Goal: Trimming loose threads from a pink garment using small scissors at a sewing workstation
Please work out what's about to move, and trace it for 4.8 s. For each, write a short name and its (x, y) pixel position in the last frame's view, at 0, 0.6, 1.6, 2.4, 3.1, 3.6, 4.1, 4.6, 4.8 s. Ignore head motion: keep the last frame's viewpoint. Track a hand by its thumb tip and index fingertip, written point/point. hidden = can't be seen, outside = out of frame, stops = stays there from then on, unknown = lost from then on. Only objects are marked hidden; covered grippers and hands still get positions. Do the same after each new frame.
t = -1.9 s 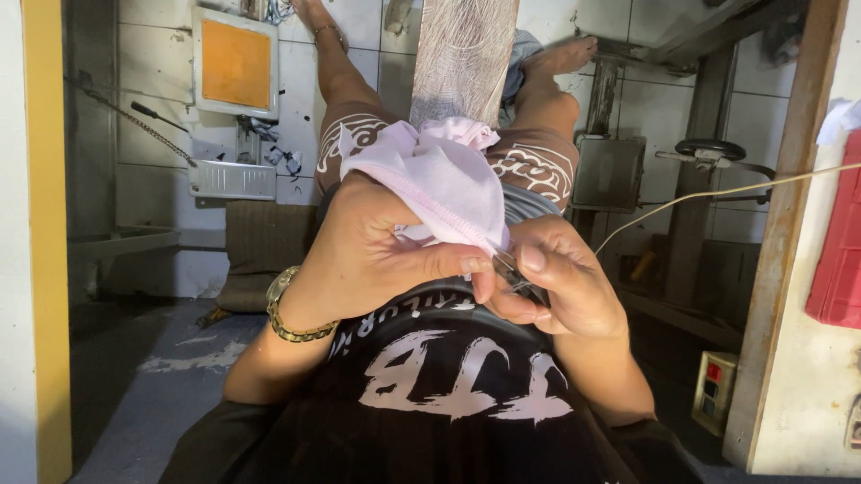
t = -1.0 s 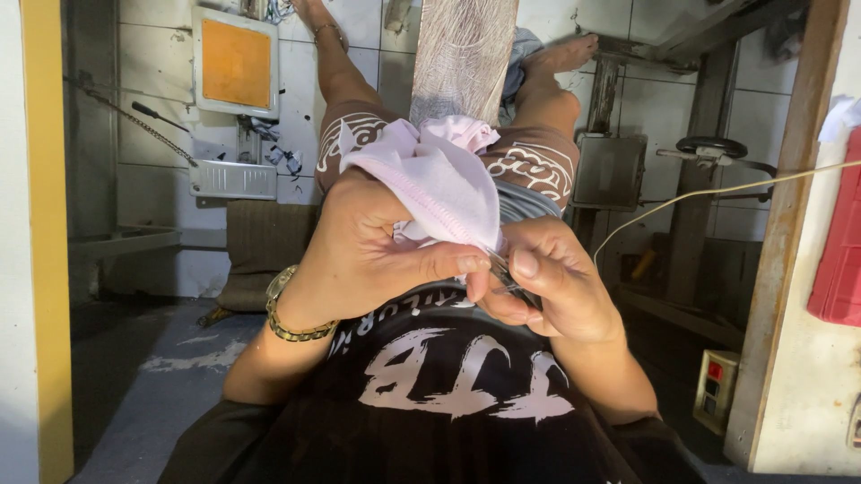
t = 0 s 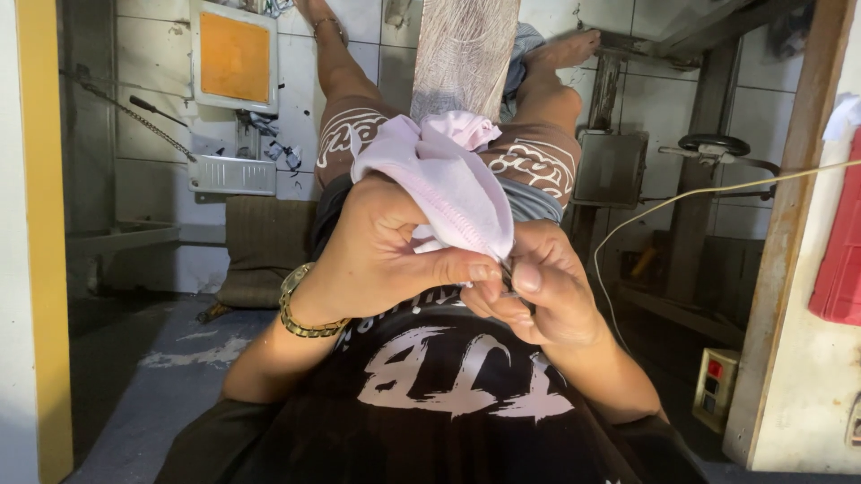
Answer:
small black thread scissors: (510, 280) (513, 292) (509, 288) (511, 288) (521, 298) (517, 293) (511, 286) (503, 287) (502, 288)
left hand: (493, 272)/(493, 268) (494, 283)/(491, 268) (484, 291)/(475, 266) (489, 290)/(480, 263) (484, 283)/(487, 268) (491, 275)/(489, 275) (491, 285)/(473, 284) (479, 286)/(481, 274) (482, 282)/(474, 253)
right hand: (520, 273)/(492, 296) (526, 286)/(497, 307) (518, 288)/(500, 312) (522, 285)/(500, 310) (539, 285)/(493, 319) (530, 288)/(501, 313) (518, 291)/(505, 315) (516, 289)/(488, 316) (516, 288)/(481, 313)

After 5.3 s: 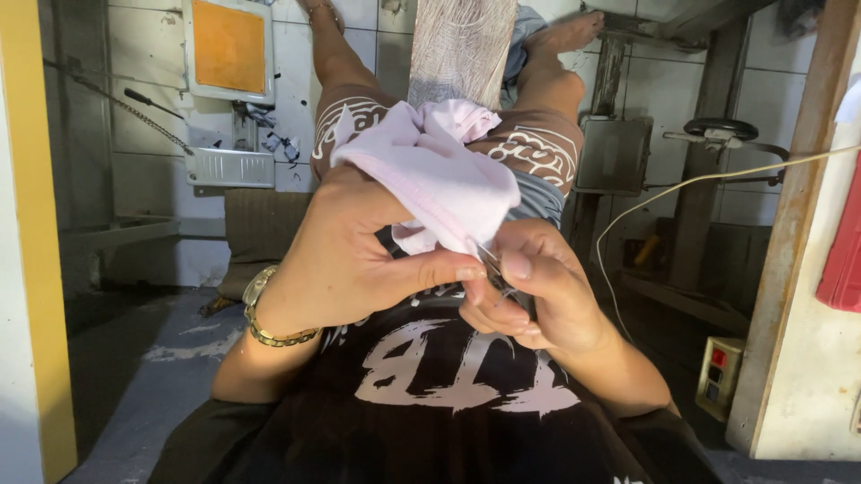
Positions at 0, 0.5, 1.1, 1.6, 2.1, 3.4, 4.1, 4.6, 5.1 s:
pink garment: (433, 172) (438, 165) (439, 153) (457, 170) (482, 163) (441, 139) (425, 157) (423, 154) (432, 153)
small black thread scissors: (499, 274) (508, 272) (526, 276) (537, 289) (544, 279) (527, 243) (508, 241) (501, 235) (512, 232)
left hand: (480, 263)/(467, 223) (476, 247)/(468, 244) (491, 261)/(460, 193) (509, 285)/(478, 218) (527, 254)/(515, 233) (511, 227)/(497, 153) (461, 221)/(475, 216) (475, 220)/(460, 227) (473, 218)/(444, 229)
right hand: (505, 261)/(481, 300) (516, 249)/(473, 274) (527, 250)/(492, 286) (546, 260)/(500, 290) (577, 247)/(501, 286) (559, 240)/(528, 227) (540, 248)/(513, 238) (486, 257)/(503, 215) (495, 252)/(509, 213)

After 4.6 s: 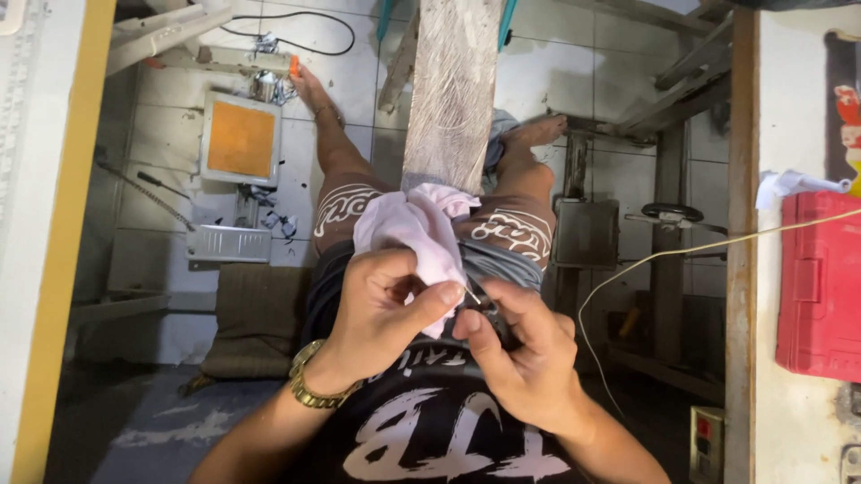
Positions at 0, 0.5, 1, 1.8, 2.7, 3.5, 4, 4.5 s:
pink garment: (417, 237) (425, 236) (422, 235) (429, 237) (436, 234) (434, 237) stops
small black thread scissors: (483, 304) (492, 301) (489, 309) (487, 315) (500, 299) (501, 309) (501, 307) (492, 301)
left hand: (460, 291)/(448, 297) (458, 289)/(435, 299) (468, 303)/(422, 318) (454, 293)/(391, 314) (467, 283)/(460, 286) (475, 304)/(470, 301) (471, 301)/(457, 299) (465, 299)/(460, 292)
right hand: (470, 323)/(484, 287) (478, 319)/(489, 285) (479, 323)/(485, 300) (475, 328)/(474, 302) (486, 316)/(484, 302) (484, 324)/(479, 313) (482, 320)/(478, 306) (477, 321)/(470, 313)

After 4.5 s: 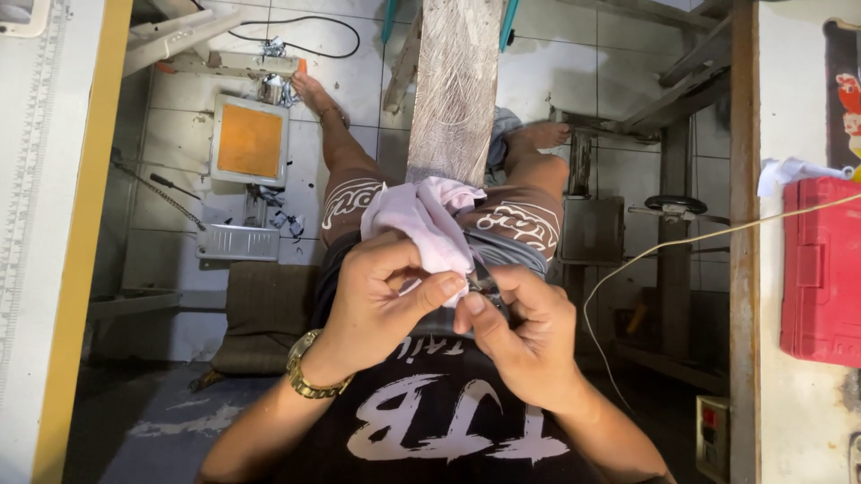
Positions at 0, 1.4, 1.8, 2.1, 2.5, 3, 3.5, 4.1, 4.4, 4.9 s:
left hand: (458, 282)/(454, 277) (446, 280)/(442, 288) (449, 294)/(432, 286) (451, 279)/(432, 298) (447, 280)/(424, 302) (459, 280)/(430, 298) (455, 283)/(434, 300) (458, 274)/(442, 290) (468, 278)/(455, 290) (470, 280)/(445, 292)

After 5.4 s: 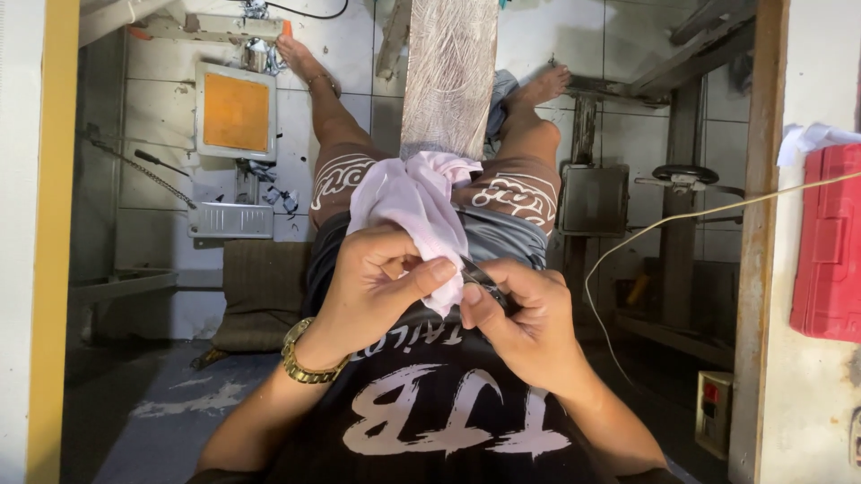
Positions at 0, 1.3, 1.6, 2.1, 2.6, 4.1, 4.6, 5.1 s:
pink garment: (414, 207) (411, 211) (406, 213) (415, 210) (421, 208) (541, 265) (458, 254) (434, 309)
small black thread scissors: (483, 281) (486, 299) (490, 301) (491, 294) (442, 248) (513, 293) (516, 303) (504, 402)
left hand: (445, 266)/(432, 285) (453, 286)/(426, 300) (445, 300)/(436, 300) (459, 280)/(434, 298) (429, 234)/(423, 239) (485, 263)/(486, 253) (487, 272)/(483, 262) (348, 174)/(376, 184)
right hand: (463, 284)/(461, 305) (462, 295)/(464, 302) (470, 302)/(470, 304) (479, 298)/(474, 317) (481, 212)/(458, 219) (561, 282)/(554, 252) (575, 363)/(572, 269) (441, 409)/(451, 373)

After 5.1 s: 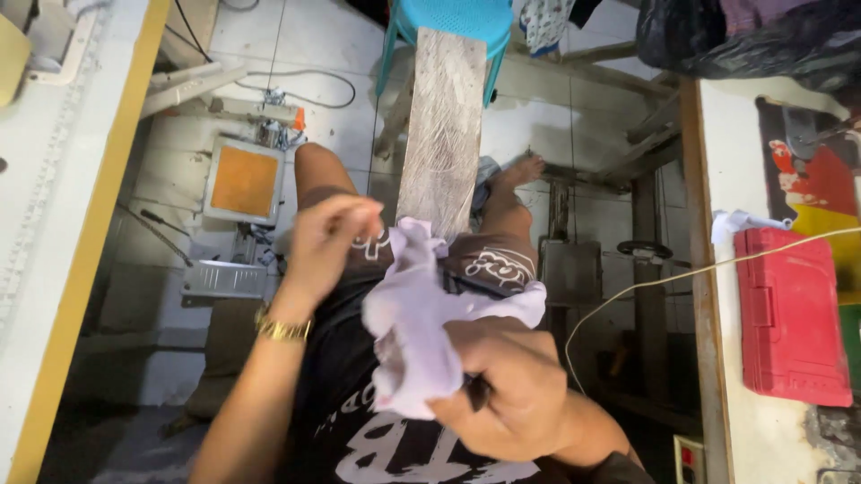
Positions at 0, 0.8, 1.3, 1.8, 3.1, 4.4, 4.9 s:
pink garment: (424, 316) (388, 312) (391, 299) (396, 294) (385, 266) (405, 261) (402, 263)
small black thread scissors: (476, 390) (470, 327) (474, 303) (477, 278) (435, 289) (441, 307) (444, 314)
left hand: (354, 226)/(375, 237) (413, 249)/(412, 247) (429, 256)/(431, 255) (371, 228)/(372, 189) (393, 269)/(366, 231) (415, 291)/(389, 234) (425, 299)/(399, 240)
right hand: (427, 391)/(435, 371) (415, 315)/(421, 304) (427, 294)/(435, 294) (436, 277)/(447, 291) (420, 291)/(420, 290) (453, 295)/(428, 327) (454, 295)/(433, 326)

